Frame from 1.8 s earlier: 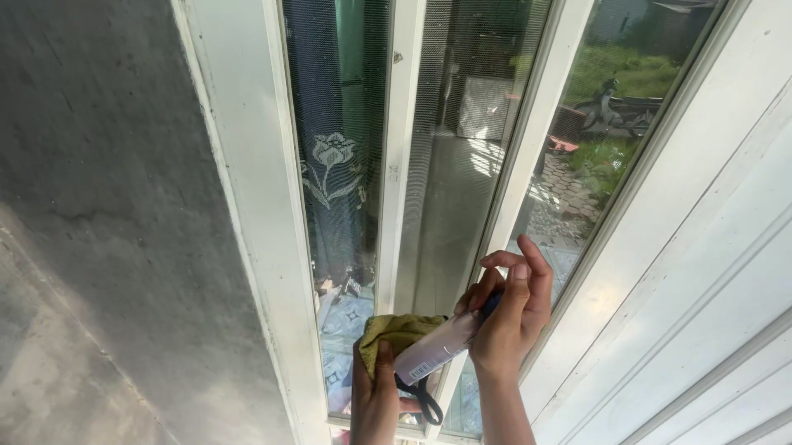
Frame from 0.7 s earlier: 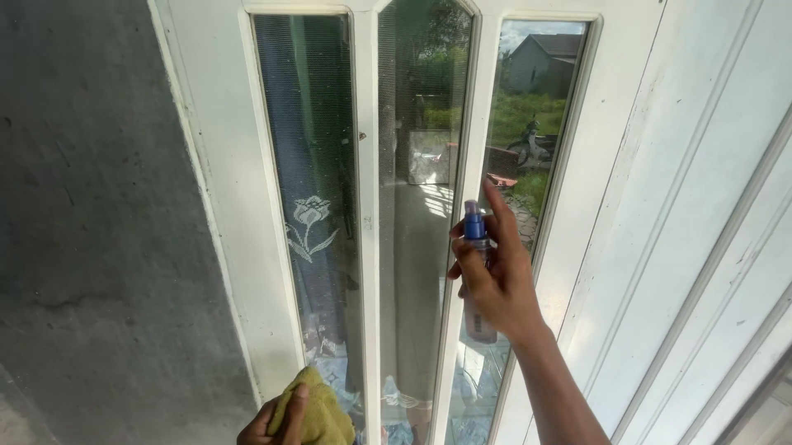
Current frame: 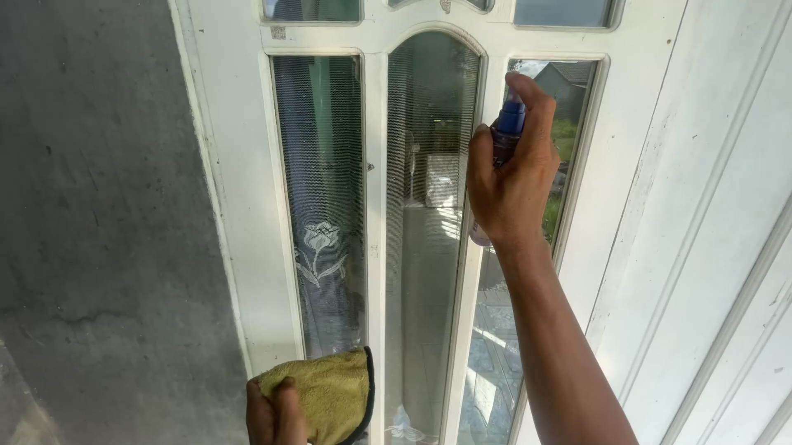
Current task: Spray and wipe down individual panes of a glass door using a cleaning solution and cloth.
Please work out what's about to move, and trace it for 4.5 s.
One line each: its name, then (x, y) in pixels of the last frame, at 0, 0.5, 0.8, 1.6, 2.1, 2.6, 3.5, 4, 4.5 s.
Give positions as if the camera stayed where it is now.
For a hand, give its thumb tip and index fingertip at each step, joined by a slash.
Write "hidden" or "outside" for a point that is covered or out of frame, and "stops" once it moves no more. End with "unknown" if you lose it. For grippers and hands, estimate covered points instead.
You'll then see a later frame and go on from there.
yellow-green cloth with black trim: (322, 396) (330, 401) (333, 406) (326, 419) (317, 427) (322, 435) outside outside outside
small spray bottle with blue top: (497, 168) (505, 226) (512, 239) (492, 360) (491, 407) (470, 426) outside outside outside
left hand: (285, 380)/(281, 365) (302, 378)/(307, 382) (306, 379)/(312, 374) (307, 407)/(309, 393) (297, 415)/(298, 401) (304, 423)/(305, 407) outside/(326, 443) outside outside
right hand: (494, 126)/(509, 85) (501, 182)/(515, 148) (506, 200)/(523, 170) (480, 322)/(492, 302) (512, 361)/(494, 350) (491, 363)/(475, 365) outside outside outside

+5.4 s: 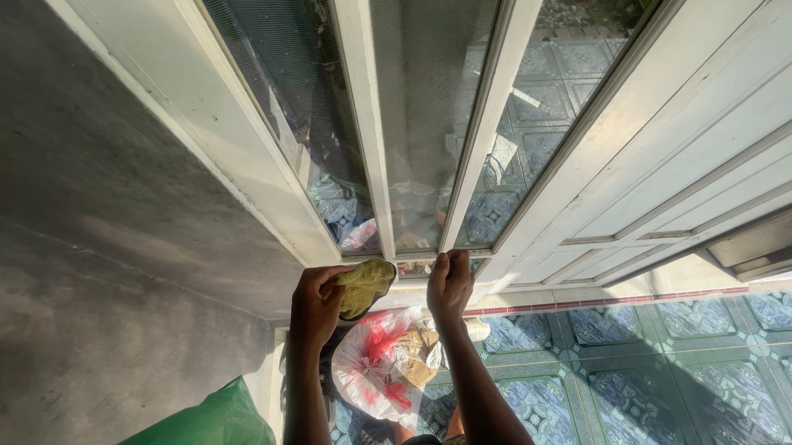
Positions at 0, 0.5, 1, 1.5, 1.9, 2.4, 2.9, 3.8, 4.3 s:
yellow-green cloth with black trim: (364, 286) (379, 285) (401, 254) (405, 233) outside outside hidden hidden (447, 10)
small spray bottle with blue top: (445, 290) (458, 298) (472, 265) (496, 226) (639, 13) outside hidden hidden (568, 77)
left hand: (343, 284)/(346, 269) (358, 284)/(362, 268) (376, 252)/(380, 238) (370, 218)/(377, 197) outside unknown
right hand: (446, 252)/(444, 261) (452, 267)/(455, 274) (474, 228)/(466, 236) (485, 187)/(504, 158) outside unknown

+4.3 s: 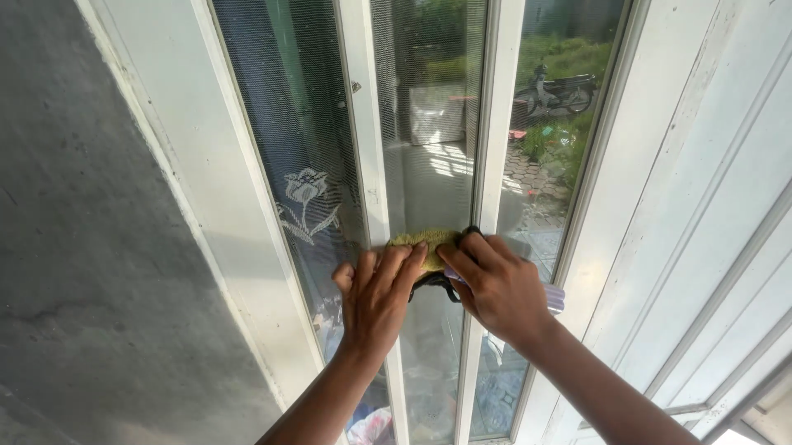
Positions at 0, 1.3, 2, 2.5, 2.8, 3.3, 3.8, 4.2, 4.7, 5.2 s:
yellow-green cloth with black trim: (427, 253) (414, 60) (447, 230) outside (428, 63) (437, 276) (455, 81) outside (464, 169) (461, 116)
small spray bottle with blue top: (510, 288) (529, 115) (559, 258) (562, 23) (544, 115) (525, 304) (572, 162) (524, 83) (530, 271) (513, 265)
left hand: (412, 268)/(419, 243) (399, 77)/(394, 35) (432, 246)/(429, 220) outside (413, 80)/(412, 38) (421, 285)/(422, 265) (422, 99)/(420, 53) outside (435, 151)/(474, 126) (444, 102)/(469, 64)
right hand: (447, 275)/(443, 251) (439, 92)/(442, 48) (476, 249)/(463, 218) outside (457, 94)/(457, 48) (463, 298)/(454, 271) (488, 147)/(480, 85) (478, 48)/outside (486, 246)/(484, 209) (482, 244)/(473, 191)

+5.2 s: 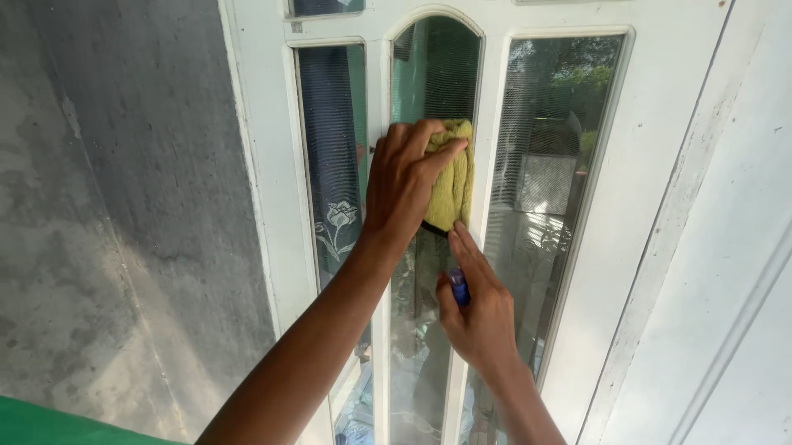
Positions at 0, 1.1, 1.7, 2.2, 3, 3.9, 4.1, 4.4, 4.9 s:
yellow-green cloth with black trim: (448, 177) (414, 306) (411, 415) (419, 331) outside outside outside outside (431, 431)
small spray bottle with blue top: (470, 305) (461, 364) outside (460, 391) outside outside outside outside outside
left hand: (441, 164)/(459, 140) (405, 311)/(403, 287) (397, 421)/(397, 406) (412, 342)/(405, 319) outside outside outside outside (425, 430)/(426, 417)
right hand: (447, 280)/(451, 236) (429, 326)/(429, 313) (413, 444)/(420, 422) (428, 355)/(427, 328) outside outside outside outside outside/(440, 428)

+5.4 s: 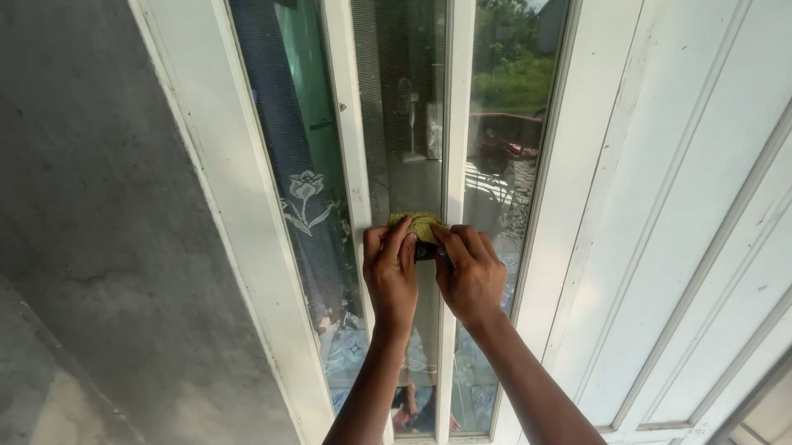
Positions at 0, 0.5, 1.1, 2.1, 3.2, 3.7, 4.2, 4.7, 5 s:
yellow-green cloth with black trim: (420, 232) (397, 14) (373, 74) outside (415, 382) (415, 417) (404, 357) (413, 422) (413, 427)
small spray bottle with blue top: (473, 277) (479, 75) (459, 62) (504, 12) (458, 415) outside (442, 395) outside outside
left hand: (410, 235)/(407, 220) (386, 36)/outside (382, 95)/(365, 71) outside (409, 400)/(416, 382) (411, 433)/(409, 422) (398, 368)/(398, 354) (408, 442)/(404, 428) (418, 438)/(404, 433)
right hand: (441, 250)/(435, 228) (421, 32)/(419, 1) (389, 36)/(374, 22) outside (426, 395)/(431, 387) (426, 429)/(429, 422) (415, 374)/(417, 359) (420, 435)/(418, 428) outside/(423, 432)

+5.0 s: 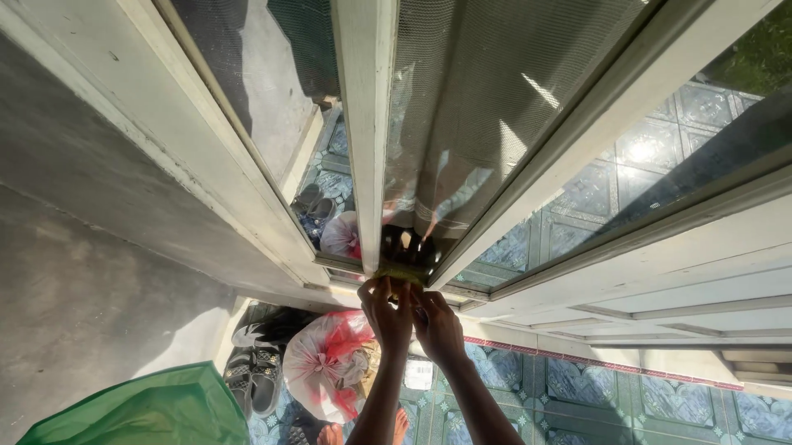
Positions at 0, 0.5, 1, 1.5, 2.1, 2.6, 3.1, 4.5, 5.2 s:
yellow-green cloth with black trim: (401, 274) (413, 281) (426, 256) (416, 290) (411, 318) (400, 267) (407, 272) outside hidden
small spray bottle with blue top: (437, 334) (462, 366) (475, 386) (479, 407) (434, 367) (414, 314) (428, 325) outside hidden
left hand: (405, 286)/(388, 277) (401, 281)/(395, 273) (407, 258)/(402, 242) (399, 282)/(393, 278) (395, 317)/(386, 305) (384, 266)/(372, 264) (410, 274)/(403, 273) unknown
right hand: (413, 310)/(412, 284) (453, 329)/(461, 309) (467, 341)/(470, 324) (470, 362)/(474, 343) (418, 327)/(422, 310) (397, 277)/(407, 267) (421, 290)/(428, 285) unknown

